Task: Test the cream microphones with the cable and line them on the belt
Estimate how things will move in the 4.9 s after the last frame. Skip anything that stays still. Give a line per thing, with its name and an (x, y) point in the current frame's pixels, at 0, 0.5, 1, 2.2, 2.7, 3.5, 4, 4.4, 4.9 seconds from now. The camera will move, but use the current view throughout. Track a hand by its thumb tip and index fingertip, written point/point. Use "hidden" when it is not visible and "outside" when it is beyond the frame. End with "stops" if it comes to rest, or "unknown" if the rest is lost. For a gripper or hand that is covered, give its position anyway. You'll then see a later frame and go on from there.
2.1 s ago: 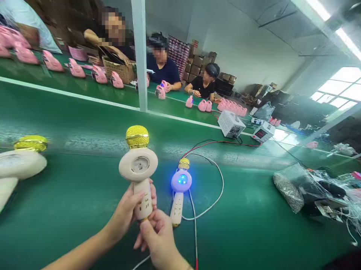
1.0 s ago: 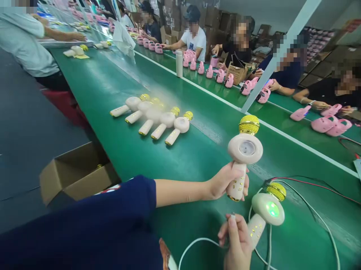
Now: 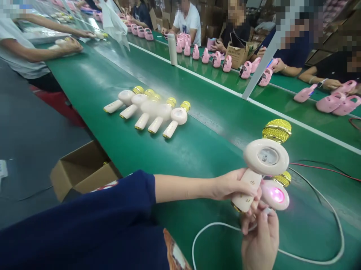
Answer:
cream microphone with gold head: (261, 165) (269, 188) (266, 183) (191, 130) stops
cream microphone with gold head: (273, 197) (273, 197) (273, 197) (272, 198) (279, 177) (303, 187) (303, 186) (300, 184) (310, 191)
white charging cable with red band: (208, 226) (209, 222) (206, 224) (214, 226) (214, 240) (213, 241) (230, 241) (238, 239) (239, 239)
left hand: (256, 197)/(262, 185) (256, 228)/(269, 210) (262, 217)/(264, 204) (278, 216)/(261, 208) (289, 191)/(281, 190) (302, 202)/(291, 196) (306, 209)/(292, 195) (306, 207)/(294, 196) (313, 215)/(298, 200)
right hand: (262, 210)/(257, 205) (256, 211)/(257, 198) (252, 210)/(256, 198) (286, 224)/(271, 220) (267, 227)/(254, 233) (269, 230)/(255, 230) (269, 227)/(251, 224) (268, 223)/(247, 217) (269, 226)/(248, 219)

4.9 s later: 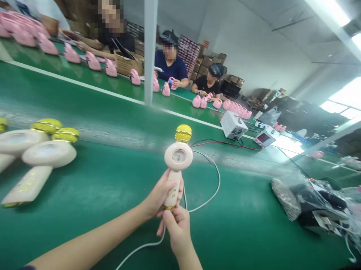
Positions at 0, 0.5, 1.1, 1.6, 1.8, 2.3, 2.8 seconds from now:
cream microphone with gold head: (177, 166) (180, 165) (180, 165) (180, 165) (180, 165) (179, 166) (184, 168)
white charging cable with red band: (142, 246) (145, 244) (145, 244) (144, 244) (144, 245) (143, 245) (130, 259)
left hand: (182, 180)/(180, 175) (181, 183)/(184, 176) (180, 183)/(184, 176) (181, 179)/(183, 177) (180, 180)/(183, 175) (181, 181)/(182, 176) (179, 189)/(182, 180)
right hand: (166, 209)/(156, 217) (170, 207)/(158, 216) (169, 209)/(158, 217) (171, 207)/(159, 215) (171, 207)/(159, 213) (171, 208)/(158, 215) (188, 206)/(176, 213)

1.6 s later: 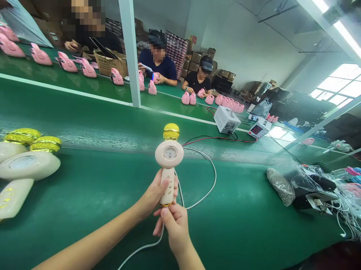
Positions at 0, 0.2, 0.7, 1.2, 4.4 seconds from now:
cream microphone with gold head: (169, 164) (169, 164) (168, 165) (180, 166) hidden
white charging cable with red band: (142, 248) (142, 248) (141, 249) (122, 266) outside
left hand: (170, 178)/(174, 176) (170, 180)/(174, 174) (170, 180)/(173, 175) (170, 189)/(174, 179) unknown
right hand: (163, 208)/(152, 217) (163, 207)/(152, 215) (163, 208)/(152, 217) (181, 205)/(170, 213) unknown

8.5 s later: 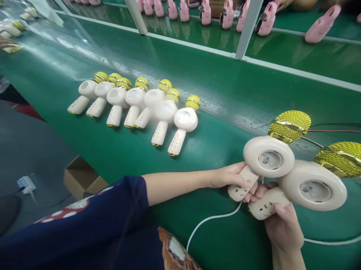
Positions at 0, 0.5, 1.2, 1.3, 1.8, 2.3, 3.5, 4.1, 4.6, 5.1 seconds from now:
cream microphone with gold head: (264, 161) (264, 161) (262, 161) (261, 161) (264, 164) (262, 163) (273, 165) (267, 160) (261, 158) (257, 160)
cream microphone with gold head: (307, 187) (308, 189) (313, 196) (319, 201) (308, 195) (300, 191) (313, 186) (316, 188) (294, 186) (292, 187)
left hand: (254, 189)/(261, 180) (258, 188)/(257, 180) (236, 172)/(250, 183) (232, 171)/(246, 184) (235, 172)/(249, 186) (246, 172)/(258, 187) (263, 191)/(251, 167) (257, 184)/(263, 178) (259, 178)/(261, 179) (256, 166)/(263, 175)
right hand: (277, 201)/(269, 187) (276, 200)/(268, 187) (320, 230)/(296, 215) (325, 237)/(302, 222) (315, 227)/(289, 214) (306, 214)/(281, 199) (266, 195)/(279, 193) (301, 209)/(280, 187) (285, 201)/(268, 190) (295, 201)/(277, 191)

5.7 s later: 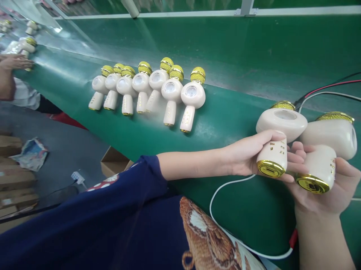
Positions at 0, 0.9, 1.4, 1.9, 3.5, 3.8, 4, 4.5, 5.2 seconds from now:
cream microphone with gold head: (279, 133) (291, 125) (292, 124) (292, 125) (278, 146) (265, 157) (259, 159) (281, 137) (287, 149)
cream microphone with gold head: (326, 147) (346, 137) (355, 136) (356, 136) hidden (331, 200) (319, 205) outside outside
left hand: (284, 136)/(307, 150) (282, 154)/(279, 147) (279, 152)/(279, 146) (281, 153)/(280, 146) (273, 162)/(274, 141) (270, 142)/(267, 138) (268, 141)/(266, 140) (276, 164)/(281, 152) (272, 177)/(282, 159)
right hand: (336, 157)/(307, 149) (311, 156)/(295, 150) stops

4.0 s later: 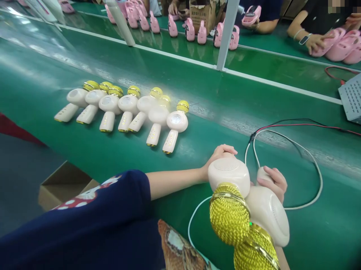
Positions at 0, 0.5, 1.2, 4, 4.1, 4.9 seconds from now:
cream microphone with gold head: (230, 181) (243, 164) (248, 173) (227, 146) (228, 149) (238, 159)
cream microphone with gold head: (267, 218) (300, 185) (298, 178) (265, 218) (266, 218) (266, 184)
left hand: (236, 166)/(234, 165) (240, 186)/(244, 175) (238, 197)/(246, 181) (233, 169)/(232, 166) (231, 170)/(232, 165) (234, 181)/(235, 176)
right hand: (249, 182)/(255, 183) (261, 183)/(260, 177) (261, 178)/(262, 177) (247, 189)/(245, 190) (246, 189)/(244, 190) unknown

